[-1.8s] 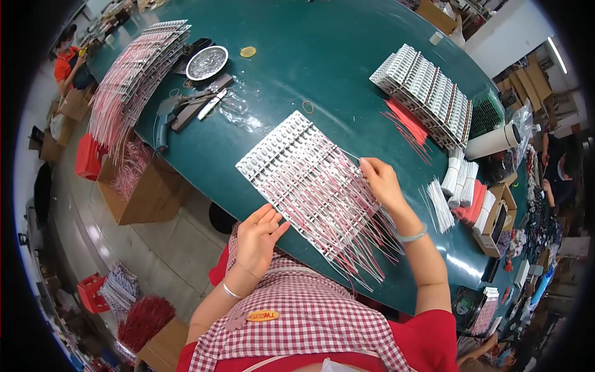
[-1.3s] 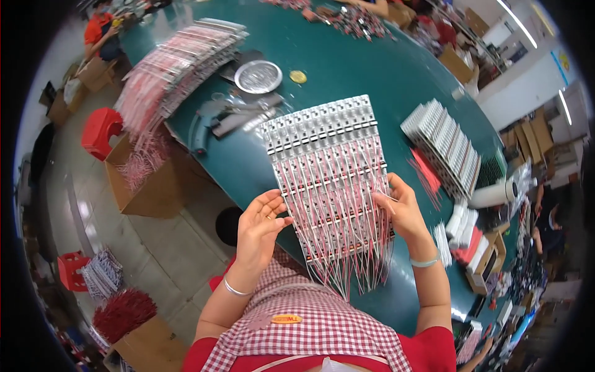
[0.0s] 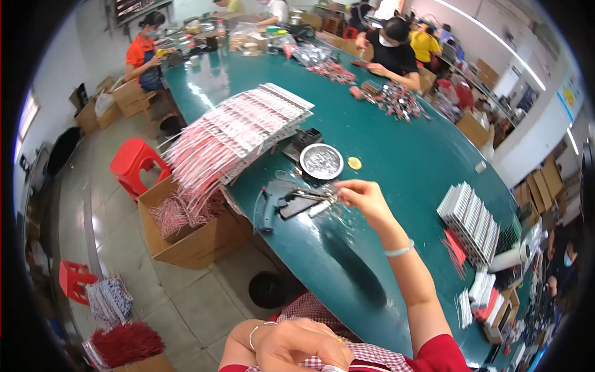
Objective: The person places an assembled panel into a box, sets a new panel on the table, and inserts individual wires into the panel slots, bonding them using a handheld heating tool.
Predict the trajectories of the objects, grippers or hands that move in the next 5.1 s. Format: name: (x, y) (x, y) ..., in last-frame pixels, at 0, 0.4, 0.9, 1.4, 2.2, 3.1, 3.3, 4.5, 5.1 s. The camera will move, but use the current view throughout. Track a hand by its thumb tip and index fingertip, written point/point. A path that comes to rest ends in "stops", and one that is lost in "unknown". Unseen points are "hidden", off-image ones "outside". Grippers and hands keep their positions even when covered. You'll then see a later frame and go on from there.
white circuit panel: (472, 219) (472, 219) (470, 215) (461, 245) (385, 290) stops
large bundle of red wires: (455, 249) (455, 249) (455, 249) (455, 249) (455, 249) (448, 241) (445, 242) (443, 250) (435, 251)
left hand: outside outside outside outside (275, 236)/(272, 217) (357, 221)/(362, 204) (426, 226)/(433, 213) (434, 244)/(440, 239) (431, 245)/(438, 240)
right hand: (341, 191)/(335, 186) (417, 270)/(414, 262) (458, 235)/(469, 218) (463, 267)/(466, 250) (400, 290)/(411, 271) (449, 249)/(458, 248) (446, 250)/(455, 249) (446, 249)/(452, 245) (429, 256)/(440, 248)

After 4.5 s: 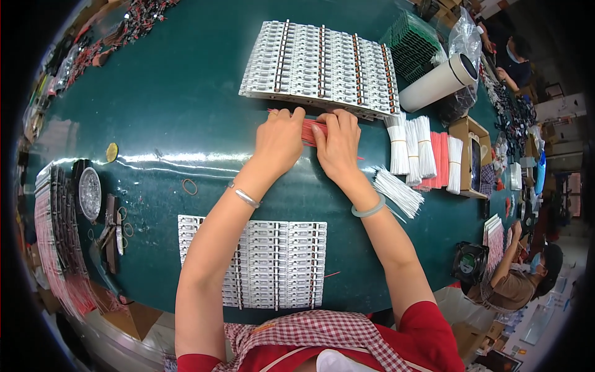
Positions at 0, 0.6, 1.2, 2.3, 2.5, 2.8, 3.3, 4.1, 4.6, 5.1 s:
white circuit panel: (255, 262) (255, 262) (254, 261) (220, 248) stops
green soldering gun: (96, 253) (96, 253) (96, 253) (96, 253) (96, 253) (96, 253) (96, 253) (100, 253) (96, 248) (142, 281)
large bundle of red wires: (310, 131) (296, 144) (296, 141) (298, 133) (304, 149) (304, 149) (304, 149) (294, 135) (304, 139) (304, 139)
single red wire: (332, 274) (332, 274) (332, 274) (332, 274) (332, 274) (316, 272) (334, 171) hidden hidden hidden
left hand: (291, 131)/(295, 119) (280, 144)/(288, 126) (224, 264)/(212, 239) (156, 250)/(142, 236) (185, 272)/(167, 257) (190, 265)/(176, 248) (174, 263)/(162, 245) (118, 260)/(98, 262) (111, 264)/(109, 260) (175, 291)/(154, 270)
right hand: (315, 126)/(322, 115) (296, 153)/(301, 133) (373, 194)/(395, 174) (314, 145)/(311, 143) (318, 190)/(319, 188) (322, 270)/(326, 270) (343, 174)/(347, 171) (316, 134)/(309, 130) (308, 183)/(307, 188) (313, 187)/(307, 187)

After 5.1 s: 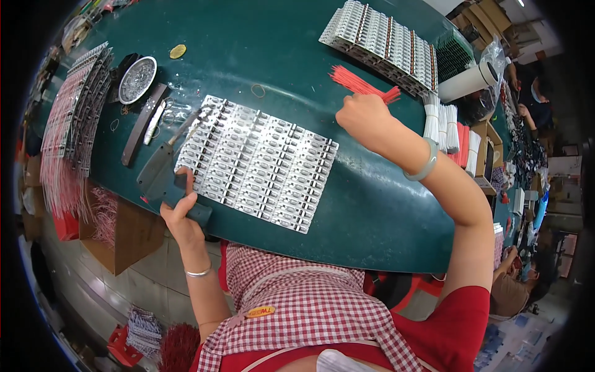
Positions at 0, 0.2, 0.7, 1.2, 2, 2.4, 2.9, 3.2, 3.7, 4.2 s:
green soldering gun: (158, 171) (151, 163) (126, 227) (62, 288) (284, 216) (293, 211) (283, 216) (275, 220) (294, 209) (155, 189)
small bunch of red wires: hidden hidden (347, 154) (344, 163) (339, 166) (338, 167) (337, 166) (336, 166) (337, 166) (332, 163)
left hand: (189, 194)/(173, 169) (183, 184)/(171, 161) (164, 230)/(149, 199) (62, 305)/(40, 244) (297, 228)/(289, 214) (302, 224)/(297, 213) (298, 228)/(292, 216) (292, 231)/(282, 216) (304, 221)/(298, 208) (200, 200)/(171, 168)
right hand: (359, 127)/(354, 125) (367, 141)/(362, 137) (357, 161)/(349, 155) (356, 171)/(349, 156) (348, 177)/(345, 162) (347, 174)/(344, 161) (346, 177)/(345, 162) (346, 177)/(346, 162) (346, 176)/(346, 161) (343, 175)/(342, 159)

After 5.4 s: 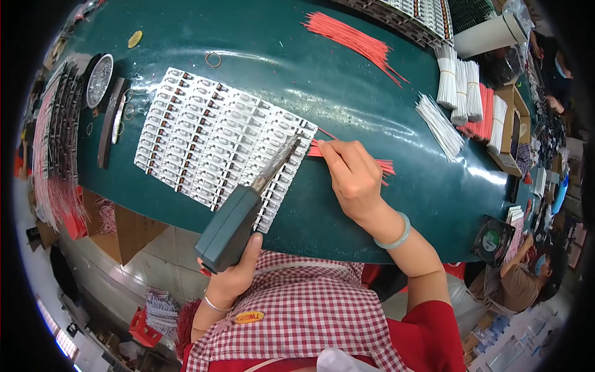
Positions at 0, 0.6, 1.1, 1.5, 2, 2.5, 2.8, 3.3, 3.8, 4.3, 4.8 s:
green soldering gun: (229, 227) (249, 213) (237, 223) (239, 226) (248, 224) (234, 234) (238, 236) (247, 232) (237, 238) (244, 240) (232, 249)
small bunch of red wires: (318, 150) (316, 149) (316, 148) (316, 155) (313, 157) (312, 156) (311, 165) (309, 163) (309, 164) (306, 171) (305, 170)
left hand: (254, 240)/(243, 220) (270, 224)/(262, 215) (259, 232)/(251, 218) (264, 232)/(255, 222) (264, 234)/(259, 223) (258, 242)/(247, 228) (259, 244)/(249, 230) (261, 241)/(256, 232) (259, 245)/(248, 232) (260, 249)/(253, 238) (256, 251)/(246, 239)
right hand: (332, 160)/(327, 144) (329, 158)/(325, 141) (329, 155)/(326, 142) (330, 166)/(327, 147) (326, 167)/(322, 148) (326, 167)/(322, 148) (326, 177)/(321, 156) (324, 173)/(319, 154) (324, 174)/(320, 154) (323, 180)/(316, 161) (320, 181)/(314, 160)

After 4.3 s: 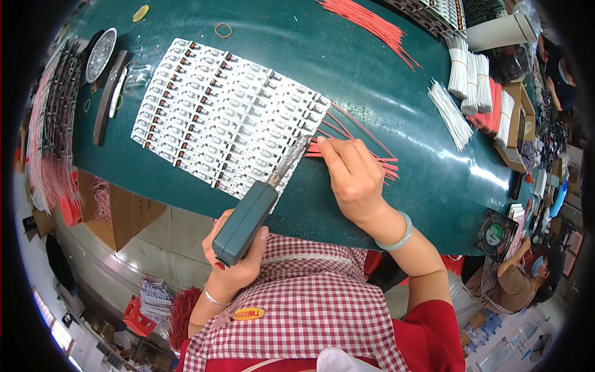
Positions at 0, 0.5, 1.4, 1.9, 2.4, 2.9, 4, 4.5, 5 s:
green soldering gun: (245, 222) (233, 231) (245, 229) (232, 239) (243, 235) (233, 242) (239, 238) (245, 234) (237, 237)
small bunch of red wires: (315, 149) (314, 148) (310, 156) (310, 165) (306, 162) stops
left hand: (262, 232)/(256, 220) (258, 234)/(248, 221) (259, 240)/(253, 228) (254, 244)/(245, 230) stops
right hand: (332, 160)/(326, 139) (329, 161)/(325, 138) (326, 162)/(319, 147) (325, 174)/(321, 152) (322, 173)/(316, 152) stops

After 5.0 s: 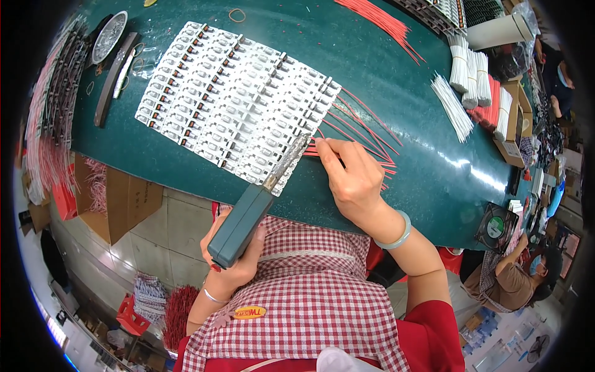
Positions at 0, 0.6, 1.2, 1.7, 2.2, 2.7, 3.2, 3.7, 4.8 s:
green soldering gun: (241, 224) (244, 226) (233, 233) (243, 226) (244, 229) (244, 227) (231, 239) (240, 238) (235, 244)
small bunch of red wires: (313, 150) (313, 151) (315, 157) (314, 155) (310, 161) (309, 159) (312, 168) (306, 167) (302, 174)
left hand: (259, 232)/(253, 220) (259, 233)/(254, 220) (254, 239)/(245, 223) (261, 235)/(255, 221) (258, 240)/(253, 225) (259, 238)/(255, 225) (254, 243)/(245, 228) (256, 246)/(251, 232) (251, 251)/(244, 238)

